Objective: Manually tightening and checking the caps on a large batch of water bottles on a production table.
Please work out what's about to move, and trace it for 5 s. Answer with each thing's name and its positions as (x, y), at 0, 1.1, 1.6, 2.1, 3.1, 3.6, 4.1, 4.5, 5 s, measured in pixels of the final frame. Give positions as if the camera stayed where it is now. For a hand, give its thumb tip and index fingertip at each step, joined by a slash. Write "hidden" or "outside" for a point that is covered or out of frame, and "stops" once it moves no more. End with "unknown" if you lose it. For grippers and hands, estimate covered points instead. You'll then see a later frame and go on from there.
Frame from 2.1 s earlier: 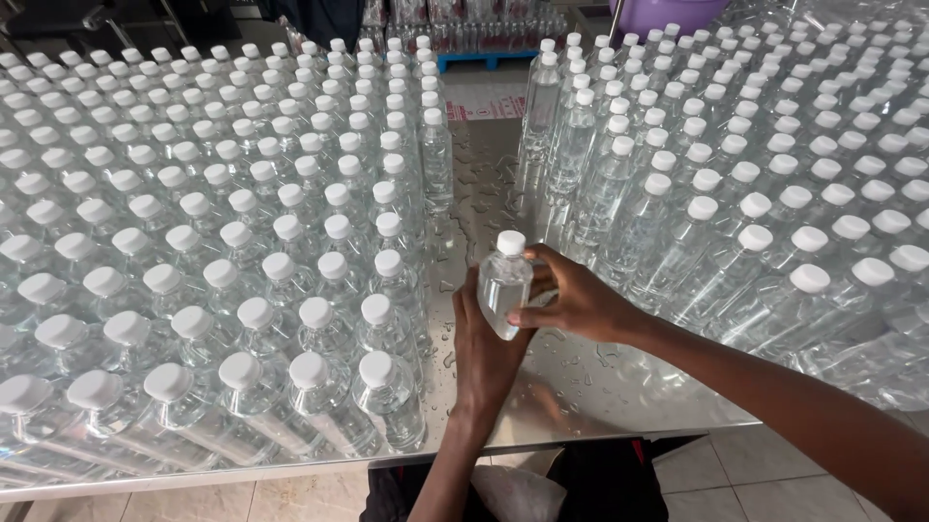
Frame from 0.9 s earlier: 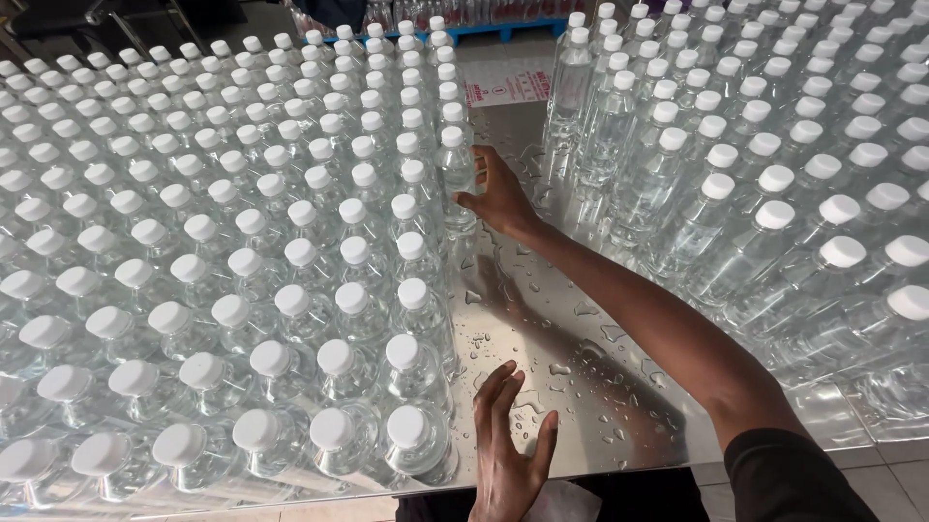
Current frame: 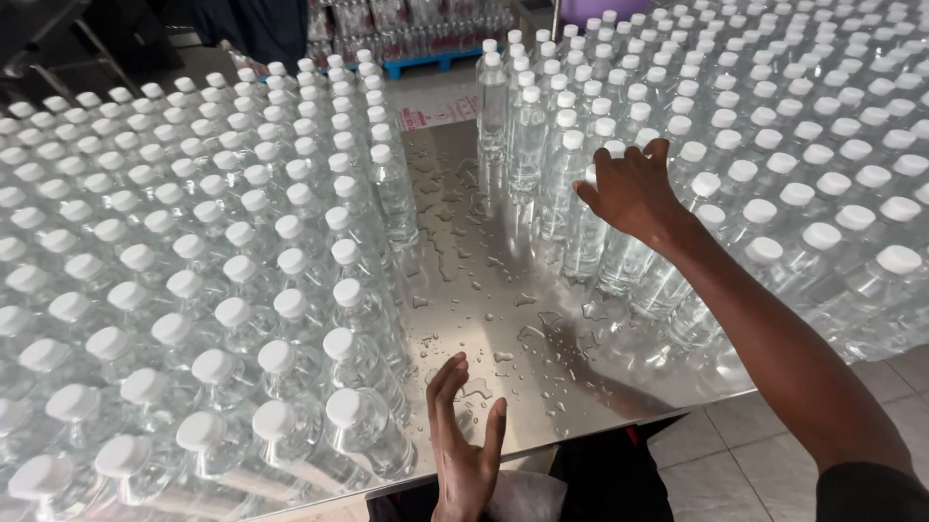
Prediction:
clear water bottle with white cap: (588, 229) (516, 376) (523, 374) (514, 375) (536, 433) (540, 433) (578, 493) (549, 470) (552, 423)
left hand: (497, 402)/(468, 368) (520, 351)/(526, 338) (529, 347)/(535, 334) (532, 361)/(523, 342) (561, 468)/(562, 388) (571, 454)/(558, 380) outside/(603, 433) (548, 508)/(585, 416) (550, 453)/(534, 382)
right hand: (576, 183)/(610, 181) (521, 244)/(509, 256) (522, 245)/(515, 261) (520, 247)/(514, 264) (566, 363)/(550, 339) (559, 347)/(606, 343) (632, 495)/(611, 432) (580, 374)/(602, 394) (575, 343)/(600, 351)

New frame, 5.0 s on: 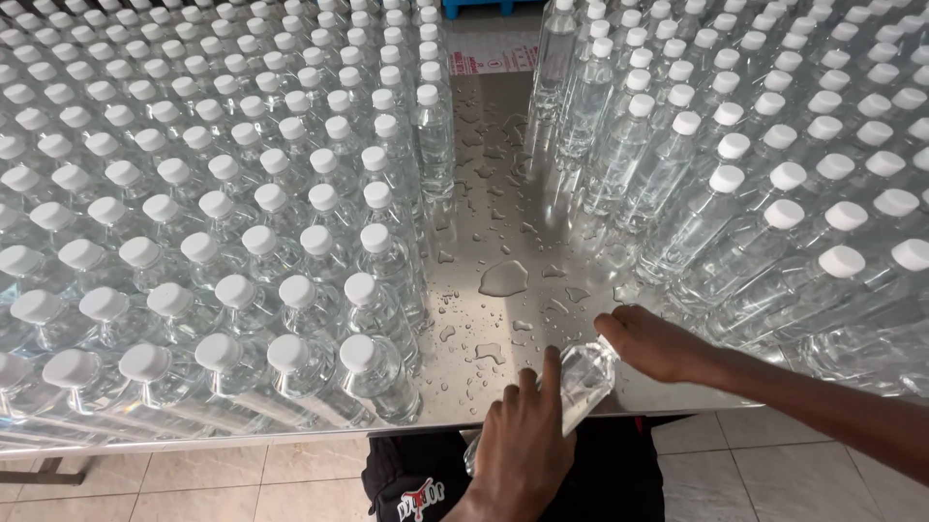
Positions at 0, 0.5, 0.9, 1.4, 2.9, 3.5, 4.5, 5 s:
clear water bottle with white cap: (563, 396) (544, 317) (482, 206) (443, 170) stops
clear water bottle with white cap: (553, 57) (553, 57) (553, 57) (553, 57) (559, 57) (534, 114) (541, 352) (550, 356)
left hand: (558, 426)/(554, 354) (551, 346)/(511, 286) (538, 374)/(494, 329) (517, 375)/(487, 335) (530, 387)/(522, 393) (513, 380)/(499, 351) (554, 343)/(557, 331) (570, 352)/(573, 339)
right hand: (603, 322)/(627, 334) (559, 288)/(554, 288) (463, 177)/(482, 167) (422, 131)/(434, 123) (562, 13)/(572, 4) (521, 81)/(527, 61) (568, 213)/(553, 226) (566, 221)/(555, 233)

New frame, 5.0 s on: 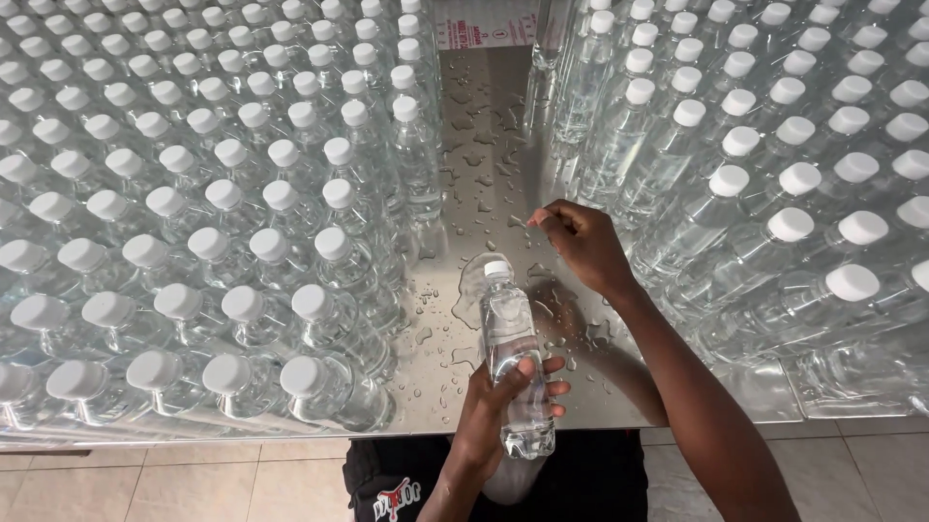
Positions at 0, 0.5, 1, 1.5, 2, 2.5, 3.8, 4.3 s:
clear water bottle with white cap: (517, 361) (496, 361) (491, 421) (494, 436) (499, 457) outside (454, 306) (407, 212)
left hand: (532, 364)/(542, 344) (514, 389)/(515, 352) (502, 458)/(517, 416) (509, 480)/(520, 433) (497, 498)/(528, 460) (423, 514)/(497, 490) (496, 364)/(421, 318) (471, 385)/(454, 358)
right hand: (542, 216)/(531, 228) (528, 246)/(509, 237) (550, 349)/(551, 340) (571, 380)/(551, 342) (560, 384)/(605, 380) (593, 493)/(587, 442) (444, 261)/(459, 242) (389, 178)/(397, 158)

